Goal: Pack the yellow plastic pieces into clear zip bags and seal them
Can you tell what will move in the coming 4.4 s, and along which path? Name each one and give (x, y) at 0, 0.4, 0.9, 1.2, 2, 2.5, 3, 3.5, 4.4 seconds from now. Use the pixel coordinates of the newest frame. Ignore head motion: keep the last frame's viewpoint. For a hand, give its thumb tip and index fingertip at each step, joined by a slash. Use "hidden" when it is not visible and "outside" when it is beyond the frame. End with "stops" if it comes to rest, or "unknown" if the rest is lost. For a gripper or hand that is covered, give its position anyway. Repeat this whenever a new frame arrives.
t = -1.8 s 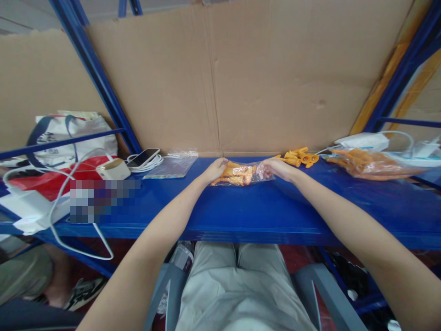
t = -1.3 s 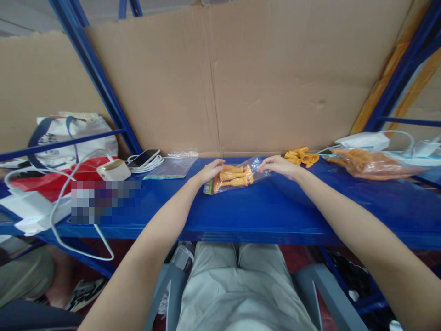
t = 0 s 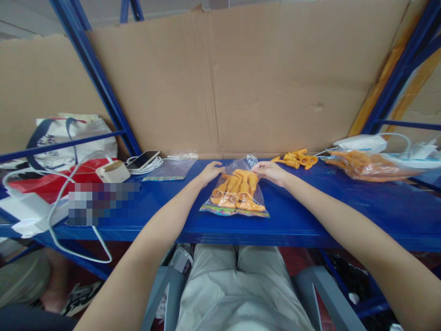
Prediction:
clear zip bag full of yellow pieces: (236, 189) (236, 190) (236, 190) (236, 190) (237, 191) (237, 191) (234, 187) (238, 192) (324, 130)
left hand: (225, 169)/(223, 165) (223, 172)/(221, 164) (223, 174)/(221, 164) (224, 173)/(222, 167) (224, 173)/(224, 167) (220, 175)/(223, 172) (216, 171)/(222, 175) (224, 168)/(230, 173) (205, 162)/(212, 163)
right hand: (250, 171)/(254, 170) (254, 171)/(257, 171) (252, 174)/(256, 172) (255, 174)/(255, 169) (254, 172)/(260, 169) (260, 173)/(258, 171) (251, 169)/(257, 177) (249, 175)/(251, 175) (338, 131)/(333, 126)

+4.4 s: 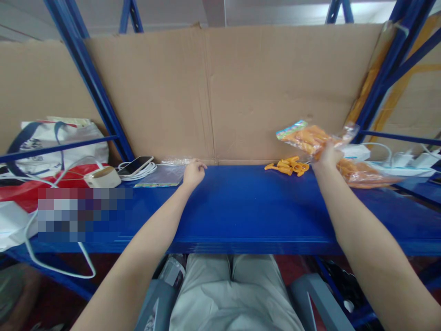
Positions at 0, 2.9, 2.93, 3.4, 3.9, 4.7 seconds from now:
clear zip bag full of yellow pieces: (314, 140) (357, 161) stops
clear zip bag: (165, 174) (165, 173) (165, 173) (172, 173) (180, 172) (233, 173)
yellow plastic piece: (277, 168) hidden hidden (276, 169) (271, 167) (262, 162)
left hand: (200, 168)/(207, 170) (190, 179)/(185, 175) (190, 179)/(185, 176) (189, 181)/(191, 177) (191, 184)/(201, 177) (233, 189)/(250, 190)

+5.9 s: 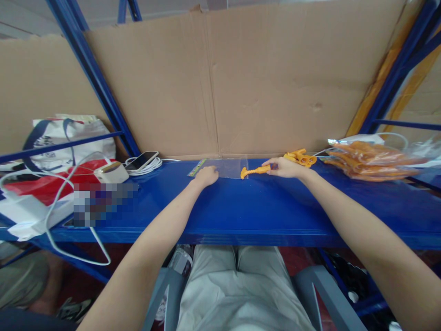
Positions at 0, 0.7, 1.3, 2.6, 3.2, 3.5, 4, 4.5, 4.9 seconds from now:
clear zip bag: (220, 168) (219, 167) (219, 167) (239, 169) (249, 170) (253, 171) (254, 173) (247, 172) (236, 170)
yellow plastic piece: (256, 171) (256, 169) (256, 170) (248, 171) (245, 172) (241, 174) (240, 178) (235, 176) (225, 177)
left hand: (215, 172)/(215, 171) (238, 171)/(240, 172) (246, 167)/(237, 173) (224, 162)/(222, 162) (221, 173)/(222, 170) (223, 175)/(225, 171) (227, 172)/(233, 172) (224, 170)/(227, 173) (216, 168)/(216, 169)
right hand: (268, 172)/(260, 167) (266, 170)/(261, 164) (265, 170)/(261, 165) (257, 173)/(258, 170) (256, 176)/(256, 171) (254, 177)/(253, 174) (253, 178)/(249, 172) (264, 169)/(260, 167) (300, 158)/(307, 155)

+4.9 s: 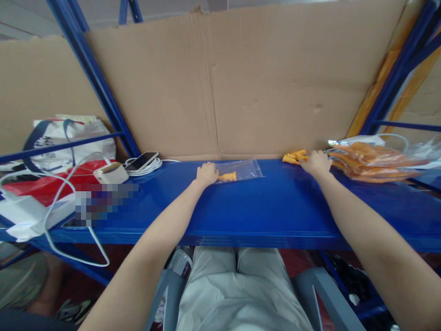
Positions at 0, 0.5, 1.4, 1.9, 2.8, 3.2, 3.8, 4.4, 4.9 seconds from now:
clear zip bag: (236, 171) (236, 171) (238, 172) (248, 177) (253, 179) (248, 176) (230, 172) stops
yellow plastic piece: (225, 177) (225, 177) (225, 177) (235, 182) (239, 184) (236, 183) (219, 180) stops
yellow plastic piece: hidden hidden (265, 167) (249, 172) (245, 171) (240, 171) (224, 169) stops
left hand: (216, 169)/(216, 170) (218, 171)/(218, 167) (219, 171)/(218, 166) (231, 174)/(230, 168) (236, 176)/(237, 168) (229, 174)/(232, 169) (210, 174)/(215, 168) (219, 168)/(222, 167) (221, 167)/(223, 166)
right hand: (300, 159)/(307, 155) (296, 161)/(306, 162) (272, 164)/(272, 163) (257, 172)/(257, 171) (251, 173)/(250, 171) (267, 168)/(263, 165) (302, 165)/(301, 161) (297, 161)/(298, 162) (288, 168)/(277, 165)

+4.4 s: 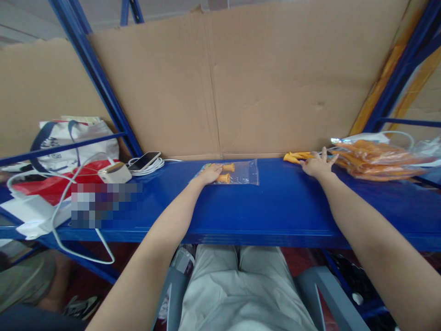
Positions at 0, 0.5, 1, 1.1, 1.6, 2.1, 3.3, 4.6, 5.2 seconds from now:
clear zip bag: (231, 172) (231, 172) (231, 172) (231, 172) (231, 172) hidden (231, 173) (241, 180) (241, 176)
yellow plastic piece: (221, 178) (221, 178) (221, 178) (221, 178) (221, 178) (221, 178) (221, 178) (225, 185) (231, 184)
yellow plastic piece: (225, 168) (225, 168) (225, 168) (225, 168) (225, 168) (225, 168) (225, 168) (232, 174) (234, 173)
yellow plastic piece: hidden (283, 169) (281, 169) (280, 169) (276, 163) (293, 155) (284, 165) (253, 173) (241, 170)
right hand: (299, 159)/(300, 160) (290, 167)/(279, 164) unknown

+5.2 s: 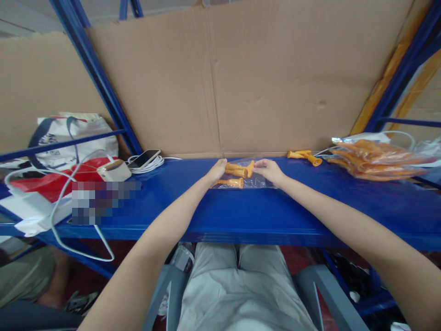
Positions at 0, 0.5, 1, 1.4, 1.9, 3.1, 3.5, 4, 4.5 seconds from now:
clear zip bag: (241, 175) (241, 175) (240, 174) (241, 173) (232, 171) (242, 173) stops
yellow plastic piece: (231, 183) (233, 181) (233, 181) (230, 181) (223, 178) (230, 179) stops
yellow plastic piece: (309, 157) (309, 157) (309, 157) hidden hidden (258, 171) (245, 173) (242, 174) (241, 174)
left hand: (224, 158)/(229, 160) (228, 163)/(232, 165) (232, 169)/(232, 173) (230, 167)/(230, 170) (221, 165)/(222, 169) (226, 163)/(228, 164) (229, 162)/(232, 164) (226, 167)/(230, 164) (225, 168)/(230, 167)
right hand: (253, 170)/(253, 167) (249, 171)/(251, 171) (247, 177)/(242, 175) (295, 156)/(290, 152) (297, 161)/(299, 162) (260, 174)/(259, 176) (254, 174)/(250, 170) (257, 173)/(253, 174) (300, 160)/(298, 154)

